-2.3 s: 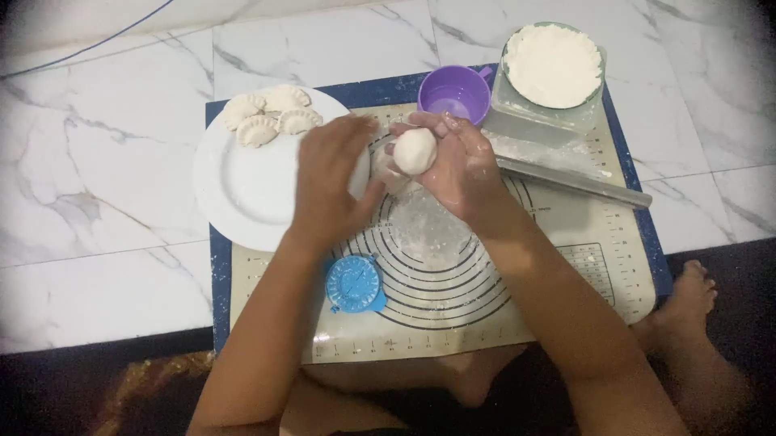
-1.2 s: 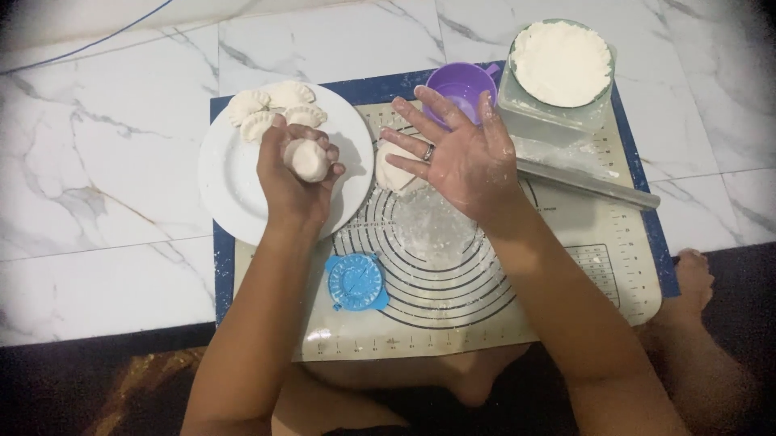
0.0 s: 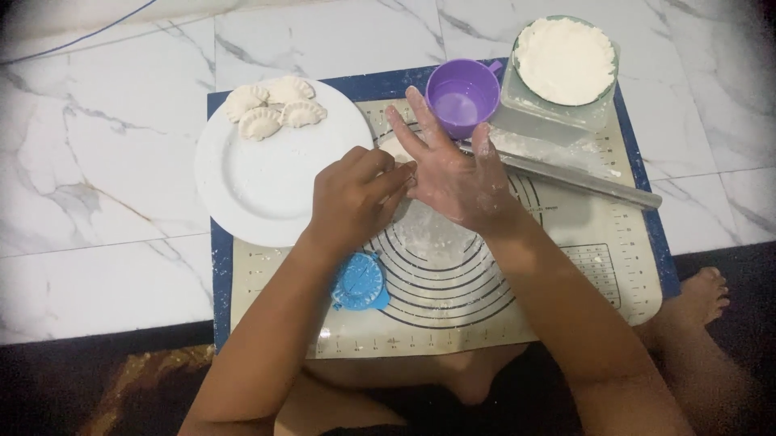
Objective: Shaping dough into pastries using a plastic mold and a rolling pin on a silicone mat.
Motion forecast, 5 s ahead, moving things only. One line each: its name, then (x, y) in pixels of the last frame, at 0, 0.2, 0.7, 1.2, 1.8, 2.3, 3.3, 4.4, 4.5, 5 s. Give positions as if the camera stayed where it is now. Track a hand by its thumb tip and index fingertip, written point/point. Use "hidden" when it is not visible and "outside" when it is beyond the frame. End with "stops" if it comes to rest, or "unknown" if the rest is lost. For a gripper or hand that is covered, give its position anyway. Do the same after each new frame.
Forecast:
white dough ball: hidden hidden hidden (379, 191) (345, 170) (332, 169) (308, 150) (312, 129) (305, 143) (307, 162)
left hand: (403, 181)/(412, 166) (402, 183)/(412, 170) (404, 186)/(412, 175) (402, 184)/(408, 179) (337, 150)/(346, 137) (324, 137)/(327, 143) (291, 117)/(307, 121) (289, 105)/(311, 100) (292, 110)/(300, 99) (289, 111)/(294, 137)
right hand: (490, 117)/(405, 93) (490, 130)/(407, 93) (494, 145)/(407, 101) (478, 153)/(402, 104) (484, 118)/(426, 84) (476, 118)/(421, 83) (478, 109)/(413, 95) (457, 133)/(449, 125) (459, 132)/(456, 130) (448, 128)/(436, 129)

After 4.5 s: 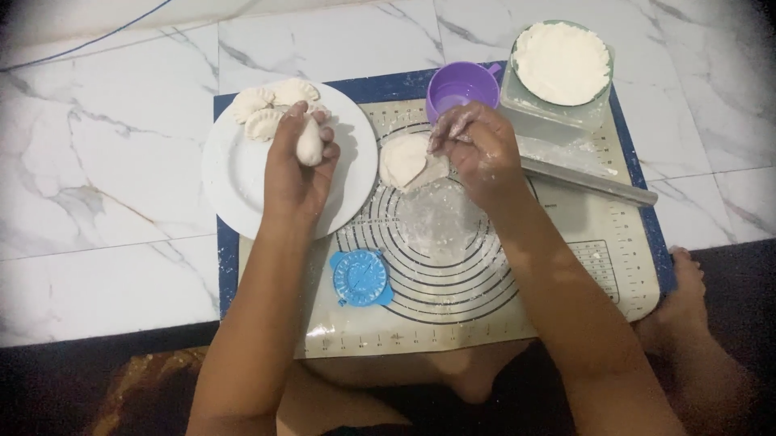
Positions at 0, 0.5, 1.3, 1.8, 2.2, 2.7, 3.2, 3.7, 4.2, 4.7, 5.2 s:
white dough ball: (309, 143) (311, 161) (328, 133) (325, 162) (321, 131) (311, 154) (314, 141) (307, 157) (315, 145) (311, 145) (309, 157)
left hand: (297, 110)/(305, 100) (293, 112)/(298, 137) (307, 109)/(328, 92) (321, 112)/(319, 139) (301, 113)/(315, 86) (292, 116)/(310, 121) (285, 101)/(310, 111) (268, 113)/(298, 132) (280, 108)/(308, 119) (293, 113)/(302, 108) (271, 108)/(307, 134)
right hand: (460, 133)/(457, 131) (449, 129)/(437, 129) (428, 138)/(419, 135) (425, 138)/(417, 139) (427, 138)/(419, 138) (426, 140)/(418, 141) (425, 140)/(418, 141) (423, 140)/(414, 143) (422, 143)/(414, 147) stops

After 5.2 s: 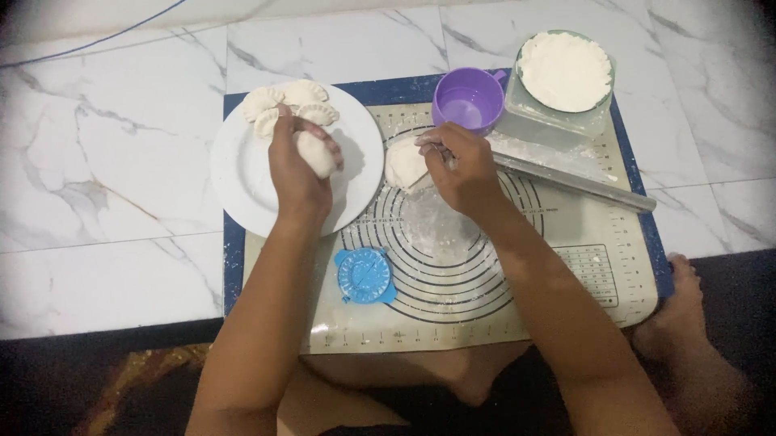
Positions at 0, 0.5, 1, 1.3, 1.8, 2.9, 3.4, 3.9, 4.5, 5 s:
white dough ball: (315, 154) (398, 156) (473, 118) (489, 145) (485, 126) (446, 131) (471, 154) (464, 137) (449, 130) (473, 161)
left hand: (279, 104)/(314, 131) (409, 172)/(386, 117) (292, 111)/(350, 104) (303, 108)/(358, 115) (325, 110)/(362, 119) (348, 116)/(370, 125) stops
right hand: (425, 146)/(417, 147) (389, 177)/(392, 138) (480, 112)/(469, 89) (494, 104)/(496, 134) (511, 89)/(484, 80) (461, 100)/(443, 97) (476, 102)/(472, 136) (469, 107)/(459, 106) (465, 106)/(448, 102) (485, 101)/(476, 144)

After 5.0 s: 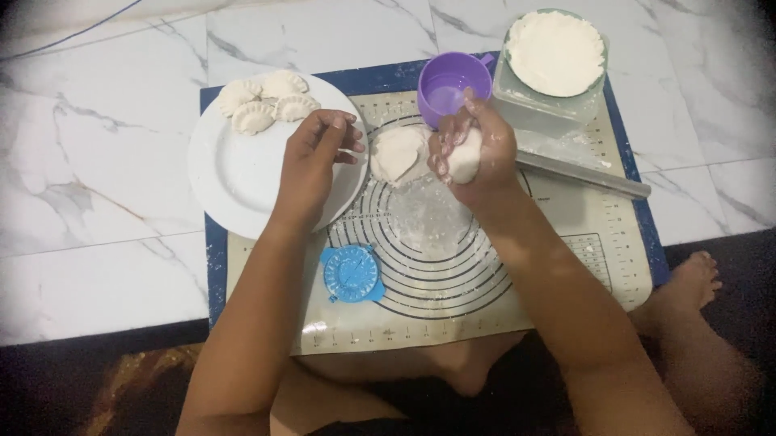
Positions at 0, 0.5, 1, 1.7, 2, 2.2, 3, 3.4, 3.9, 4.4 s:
white dough ball: (464, 155) (460, 131) (474, 152) (477, 142) (433, 126) (459, 126) (443, 151) (401, 148) (390, 153) (397, 157)
left hand: (337, 116)/(355, 122) (340, 123)/(354, 124) (342, 125)/(356, 124) (341, 119)/(357, 124) (338, 125)/(353, 128) (337, 124)/(354, 128) (340, 124)/(356, 129) (378, 143)/(382, 121) (382, 151)/(385, 129) (385, 153)/(388, 139)
right hand: (475, 92)/(466, 138) (482, 84)/(449, 96) (510, 83)/(481, 133) (494, 87)/(476, 126) (455, 96)/(434, 91) (484, 79)/(447, 97) (459, 92)/(431, 136) (389, 177)/(400, 120) (376, 178)/(386, 128) (382, 177)/(385, 139)

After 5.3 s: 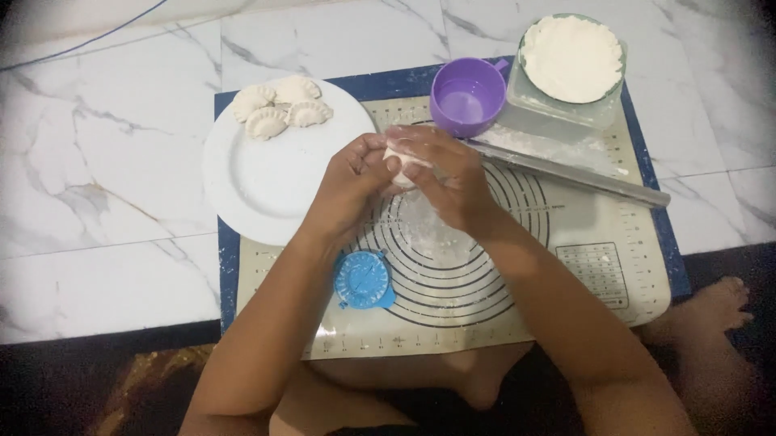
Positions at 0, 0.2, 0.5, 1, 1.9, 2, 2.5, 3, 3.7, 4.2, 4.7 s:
white dough ball: (405, 166) (405, 159) (465, 128) (474, 152) (487, 157) (480, 151) (473, 156) (465, 143) (493, 154) (412, 169) (398, 165)
left hand: (393, 158)/(395, 145) (385, 150)/(397, 140) (374, 138)/(396, 132) (373, 138)/(392, 134) (368, 139)/(389, 136) (368, 139)/(388, 136) (367, 137)/(389, 135) (363, 139)/(386, 135) (367, 144)/(386, 135) (386, 157)/(416, 154) (406, 177)/(400, 147)
right hand: (403, 166)/(390, 146) (390, 180)/(393, 136) (482, 109)/(458, 98) (470, 123)/(445, 108) (506, 92)/(487, 141) (504, 90)/(478, 128) (478, 106)/(465, 137) (480, 96)/(453, 117) (525, 97)/(501, 136) (387, 203)/(395, 149) (389, 185)/(394, 138)

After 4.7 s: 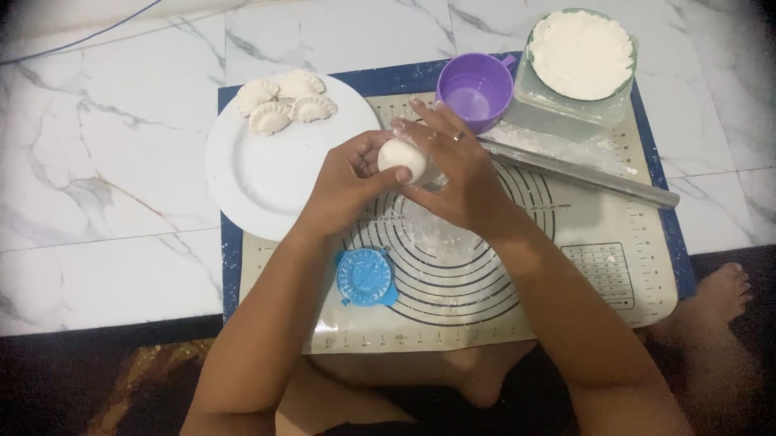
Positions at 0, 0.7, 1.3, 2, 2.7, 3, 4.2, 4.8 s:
white dough ball: (401, 160) (401, 160) (400, 160) (400, 162) (407, 142) (410, 148) (413, 147) (421, 143)
left hand: (410, 172)/(403, 142) (412, 172)/(404, 146) (408, 168)/(401, 143) (409, 168)/(400, 142) (399, 151)/(393, 124) (405, 154)/(394, 123) (406, 160)/(393, 133) (419, 160)/(403, 122)
right hand: (392, 180)/(398, 132) (391, 183)/(395, 130) (390, 184)/(396, 129) (388, 186)/(396, 129) (390, 176)/(411, 117) (403, 156)/(416, 117) (416, 145)/(419, 136) (421, 130)/(423, 131)

